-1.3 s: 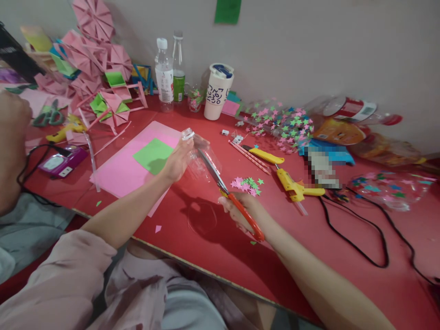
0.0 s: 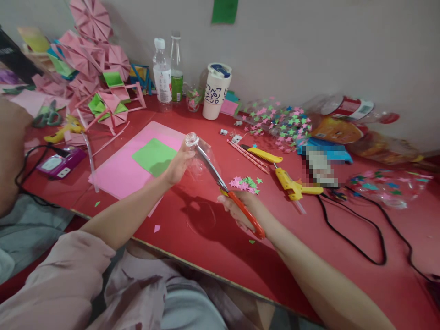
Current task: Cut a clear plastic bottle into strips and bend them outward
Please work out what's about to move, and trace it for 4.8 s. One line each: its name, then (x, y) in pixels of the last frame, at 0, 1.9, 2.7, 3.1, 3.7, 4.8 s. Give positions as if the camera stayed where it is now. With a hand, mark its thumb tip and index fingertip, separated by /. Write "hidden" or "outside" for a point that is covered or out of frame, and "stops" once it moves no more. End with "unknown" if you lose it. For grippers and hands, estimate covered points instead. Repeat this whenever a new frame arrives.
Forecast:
clear plastic bottle top: (199, 158) (187, 141) (187, 143) (186, 141) (184, 139) (191, 145)
left hand: (197, 149)/(201, 142) (175, 121)/(188, 130) (176, 126)/(186, 133) (174, 125)/(185, 131) (172, 121)/(184, 131) (181, 127)/(194, 136)
right hand: (211, 196)/(229, 208) (220, 195)/(226, 209) (215, 199)/(228, 210) (215, 193)/(226, 209) stops

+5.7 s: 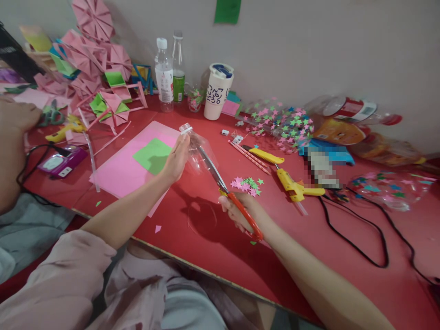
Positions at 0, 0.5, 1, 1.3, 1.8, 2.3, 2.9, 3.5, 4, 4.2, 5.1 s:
clear plastic bottle top: (196, 149) (199, 152) (200, 152) (201, 153) (204, 156) (203, 156) (194, 147) (197, 147) (200, 152) (202, 152) (204, 154)
red-handled scissors: (228, 193) (229, 192) (230, 190) (229, 192) (230, 191) (229, 193) (232, 189) (239, 203) (239, 207) stops
right hand: (212, 196)/(228, 208) (214, 193)/(227, 207) (217, 192)/(226, 207) (214, 193)/(227, 208) (217, 191)/(225, 208) (212, 194)/(226, 208) (216, 191)/(226, 204) (223, 212)/(240, 216) (225, 210)/(240, 221) (226, 212)/(239, 223) (233, 210)/(236, 223)

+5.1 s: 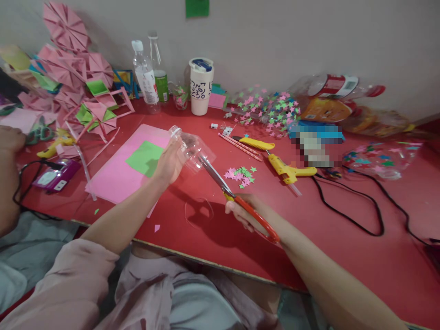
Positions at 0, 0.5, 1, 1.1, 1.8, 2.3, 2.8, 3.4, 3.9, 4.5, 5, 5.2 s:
clear plastic bottle top: (192, 149) (191, 149) (190, 148) (193, 151) (196, 154) (196, 155) (199, 158) (200, 161) (201, 160) (203, 162) (203, 163) (190, 150)
left hand: (180, 134)/(189, 137) (181, 133)/(188, 135) (181, 133)/(188, 136) (184, 135)/(191, 138) (189, 137)/(194, 140) (190, 139)/(195, 142) (190, 142)/(195, 137) (192, 149)/(201, 141) (192, 149)/(200, 140) (196, 154)/(204, 151) (198, 154)/(202, 149) (179, 136)/(186, 135)
right hand: (225, 200)/(232, 213) (220, 200)/(231, 214) (217, 203)/(231, 215) (217, 204)/(230, 215) (215, 201)/(231, 214) (214, 201)/(233, 214) (215, 202)/(233, 215) (217, 199)/(229, 214) (213, 201)/(230, 215) (217, 198)/(229, 213) stops

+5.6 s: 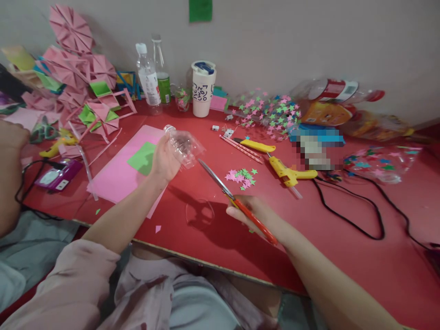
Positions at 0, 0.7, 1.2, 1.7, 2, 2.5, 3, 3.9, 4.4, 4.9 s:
clear plastic bottle top: (184, 148) (192, 150) (191, 149) (190, 148) (189, 147) (190, 147) (193, 150) (194, 152) (195, 153) (196, 154)
left hand: (170, 130)/(183, 133) (181, 134)/(189, 138) (180, 134)/(189, 137) (179, 135)/(187, 132) (179, 134)/(186, 133) (178, 134)/(186, 134) (185, 139)/(192, 138) (187, 139)/(193, 140) (189, 141)/(194, 141) (193, 144)/(196, 141)
right hand: (221, 208)/(239, 214) (222, 204)/(233, 217) (222, 204)/(233, 217) (221, 201)/(231, 216) (220, 203)/(231, 216) (216, 205)/(233, 218) (217, 204)/(233, 216) (220, 202)/(229, 218) stops

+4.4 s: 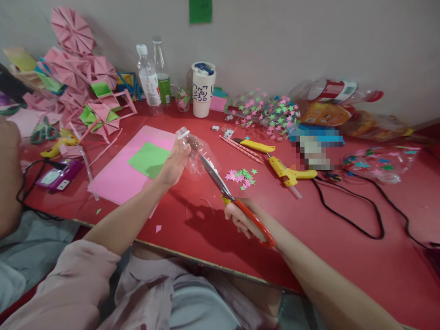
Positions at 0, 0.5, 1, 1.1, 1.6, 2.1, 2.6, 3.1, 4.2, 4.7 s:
clear plastic bottle top: (195, 153) (196, 154) (200, 158) (200, 158) (202, 161) (204, 164) (205, 164) (204, 163) (190, 150) (191, 150)
left hand: (189, 141)/(194, 141) (193, 144)/(196, 142) (195, 149)/(199, 143) (195, 148)/(199, 141) (198, 155)/(203, 144) (201, 160)/(208, 145) (200, 160)/(208, 149) (198, 151)/(205, 146) (176, 132)/(188, 137) (177, 131)/(189, 138)
right hand: (220, 204)/(228, 217) (219, 202)/(229, 216) (217, 204)/(233, 216) (218, 204)/(233, 216) (219, 202)/(233, 216) (220, 200)/(229, 215) (219, 201)/(233, 215) (217, 198)/(228, 214) (221, 205)/(238, 215) (221, 203)/(230, 216)

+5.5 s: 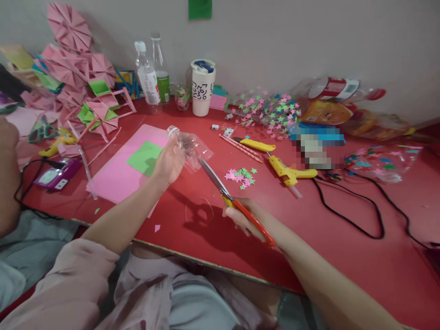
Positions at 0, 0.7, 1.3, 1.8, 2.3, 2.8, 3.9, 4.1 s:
clear plastic bottle top: (190, 149) (191, 150) (190, 149) (192, 151) (194, 153) (196, 156) (200, 160) (200, 160)
left hand: (173, 130)/(188, 134) (176, 132)/(188, 137) (177, 131)/(188, 136) (180, 133)/(192, 137) (184, 136)/(191, 138) (190, 139)/(194, 140) (195, 149)/(202, 144) (194, 151)/(202, 143)

